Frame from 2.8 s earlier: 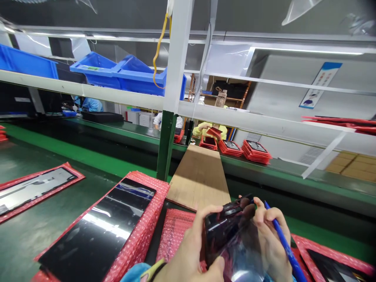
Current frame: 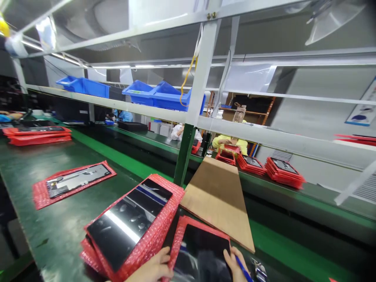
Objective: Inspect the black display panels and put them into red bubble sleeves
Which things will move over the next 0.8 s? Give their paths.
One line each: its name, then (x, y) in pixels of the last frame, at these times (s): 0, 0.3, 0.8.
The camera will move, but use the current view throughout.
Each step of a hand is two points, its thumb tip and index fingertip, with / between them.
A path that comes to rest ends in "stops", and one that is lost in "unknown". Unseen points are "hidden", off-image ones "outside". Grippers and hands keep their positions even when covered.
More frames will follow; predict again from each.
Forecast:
black display panel with clear film: (203, 262) (193, 271) (192, 281)
blue pen-like tool: (243, 269) (226, 272) (229, 273)
right hand: (226, 249)/(232, 250) (218, 254)/(226, 244) (220, 256)/(227, 247)

